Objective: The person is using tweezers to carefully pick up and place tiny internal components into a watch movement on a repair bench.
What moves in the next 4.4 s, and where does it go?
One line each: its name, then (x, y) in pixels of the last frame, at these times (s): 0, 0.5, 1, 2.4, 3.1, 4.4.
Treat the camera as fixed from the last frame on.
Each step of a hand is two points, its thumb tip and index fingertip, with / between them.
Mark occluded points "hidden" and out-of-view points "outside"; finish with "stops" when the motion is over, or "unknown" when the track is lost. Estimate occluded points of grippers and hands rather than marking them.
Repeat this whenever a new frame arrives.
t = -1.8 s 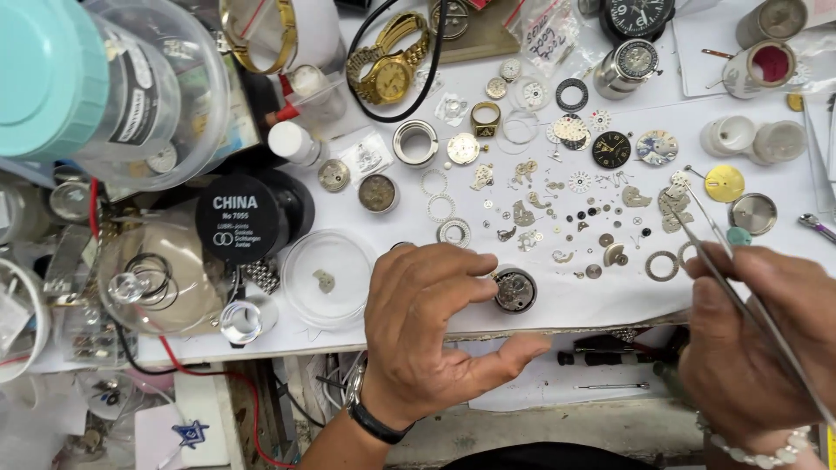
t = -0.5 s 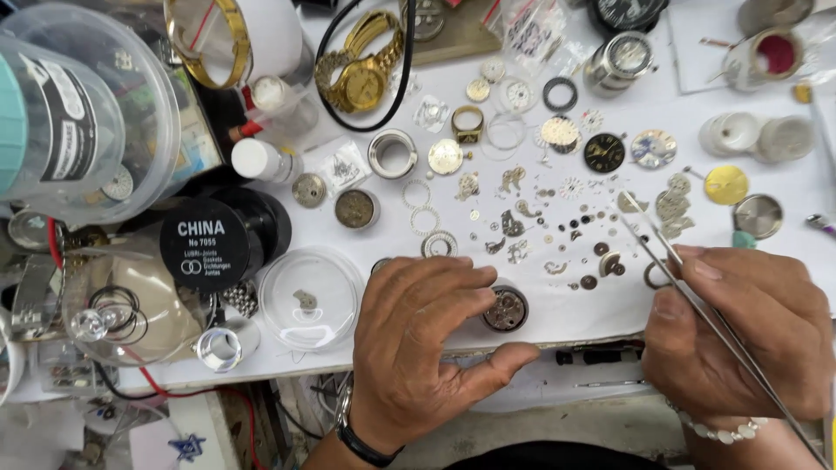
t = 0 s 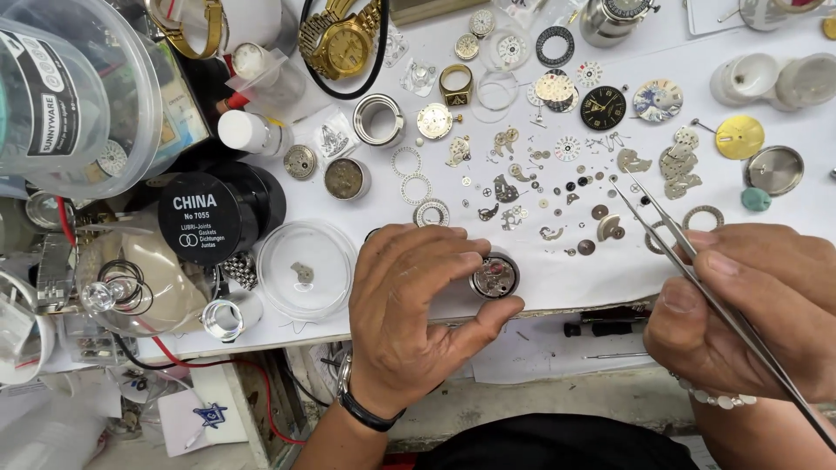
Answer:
metal tweezers: (725, 311) (732, 309) (720, 288) (706, 314) (708, 310) (711, 293)
left hand: (521, 294)/(467, 261) (525, 297)/(471, 257) (525, 303)/(465, 255) (524, 302)/(472, 257) (538, 308)/(483, 258) (521, 303)/(462, 244)
right hand: (691, 280)/(720, 267) (692, 283)/(727, 261) (692, 272)/(719, 247) (656, 268)/(681, 252) (661, 268)/(685, 256) (664, 257)/(698, 239)

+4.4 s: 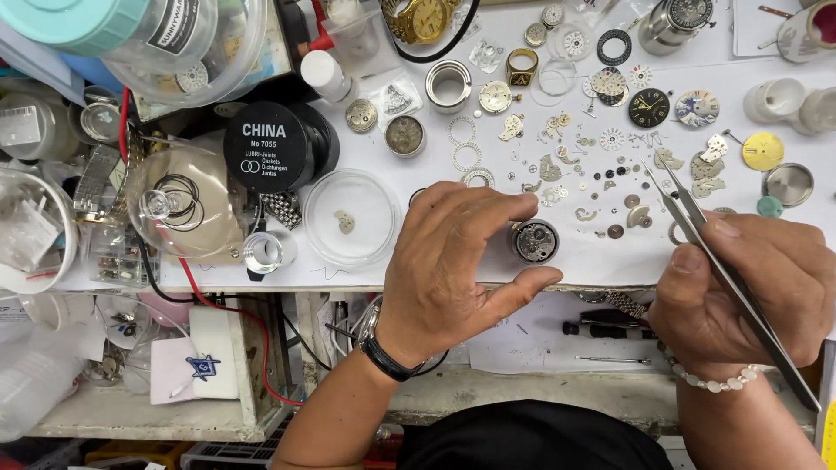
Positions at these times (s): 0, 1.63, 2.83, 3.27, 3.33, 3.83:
metal tweezers: (733, 282) hidden hidden hidden hidden (703, 230)
left hand: (561, 272)/(522, 205) (563, 276)/(541, 223) (565, 278)/(543, 216) (561, 269)/(544, 216) (560, 268)/(542, 218) (552, 280)/(533, 226)

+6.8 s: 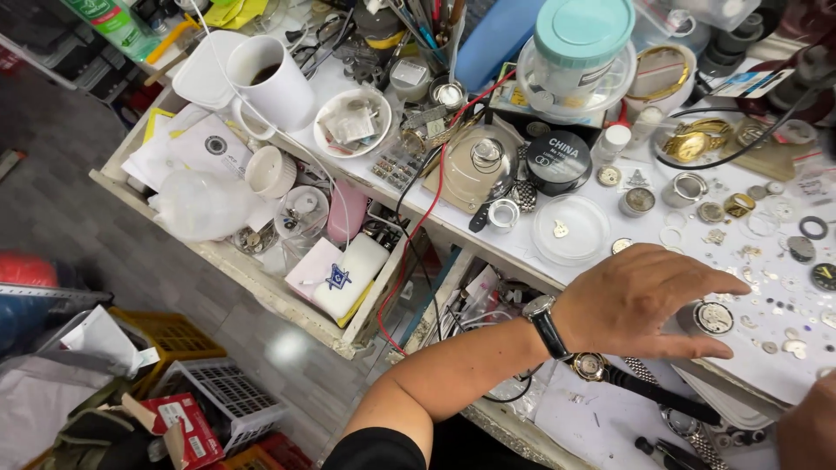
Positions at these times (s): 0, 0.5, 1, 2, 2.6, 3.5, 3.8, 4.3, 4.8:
metal tweezers: hidden hidden (830, 380) outside (777, 195) (742, 69) outside (656, 435) (550, 462)
clear jar with teal lid: (579, 50) (579, 50) (579, 50) (579, 50) (583, 18) (514, 37) (568, 61) (554, 114) hidden
round clear plastic tub with watch dials: (579, 86) (579, 86) (579, 86) (579, 86) (579, 86) (682, 8) (815, 43) (615, 336) (542, 387)
left hand: (729, 353)/(738, 290) (718, 349)/(728, 287) (720, 344)/(734, 291) (742, 318)/(753, 241) (595, 55)/outside (529, 85)/outside (572, 109)/outside (508, 297)/(601, 260) (492, 336)/(565, 344)

